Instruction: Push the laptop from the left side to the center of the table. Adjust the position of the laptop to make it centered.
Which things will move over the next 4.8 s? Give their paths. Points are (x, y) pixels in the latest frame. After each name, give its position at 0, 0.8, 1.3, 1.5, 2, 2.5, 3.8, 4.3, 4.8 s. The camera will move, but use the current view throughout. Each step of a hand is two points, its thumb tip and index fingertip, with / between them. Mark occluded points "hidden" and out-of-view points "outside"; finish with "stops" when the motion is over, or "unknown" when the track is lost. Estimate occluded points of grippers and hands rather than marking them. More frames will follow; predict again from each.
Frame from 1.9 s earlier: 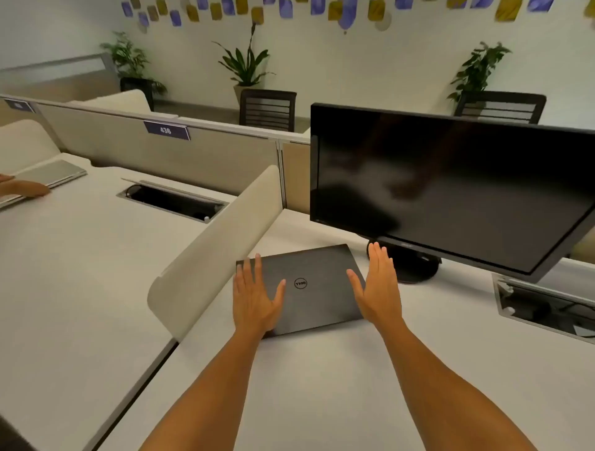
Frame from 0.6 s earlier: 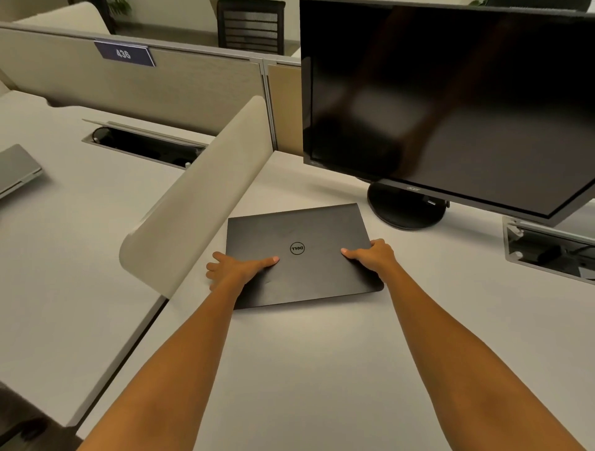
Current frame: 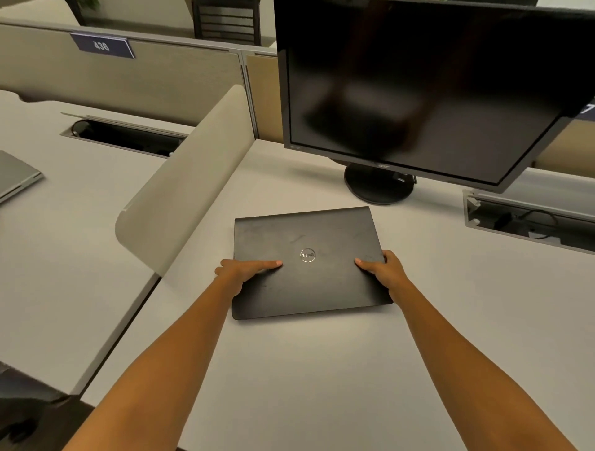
dark gray Dell laptop: (309, 260) (357, 322) (373, 346) (374, 350) (373, 351) (373, 352) (372, 360) (372, 368) (376, 373)
left hand: (282, 263)/(230, 267) (326, 316)/(276, 306) (341, 338)/(287, 318) (340, 347)/(285, 319) (337, 348)/(290, 315) (335, 348)/(288, 313) (320, 358)/(290, 305) (319, 364)/(290, 308) (322, 372)/(290, 316)
right hand: (357, 260)/(373, 256) (423, 332)/(430, 327) (445, 362)/(455, 356) (447, 366)/(456, 360) (453, 368)/(465, 360) (452, 371)/(464, 361) (446, 379)/(470, 354) (448, 393)/(474, 369) (452, 391)/(476, 366)

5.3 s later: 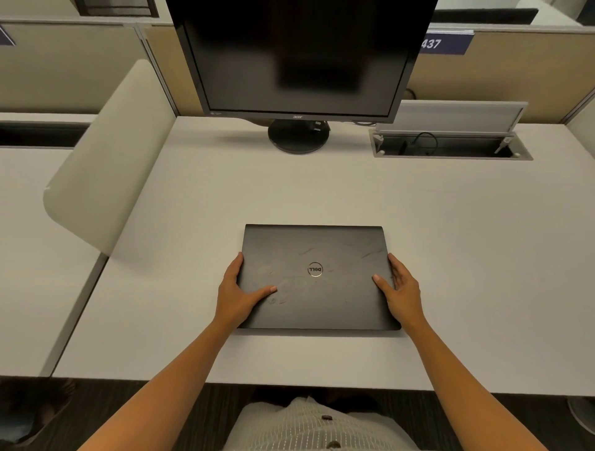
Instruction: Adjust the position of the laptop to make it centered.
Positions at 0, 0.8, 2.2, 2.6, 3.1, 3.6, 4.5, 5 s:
left hand: (274, 288)/(240, 255) (275, 289)/(241, 258) (273, 289)/(241, 255) (273, 288)/(241, 253) (273, 288)/(241, 254) (272, 290)/(241, 254) (271, 278)/(245, 250) (272, 272)/(251, 247)

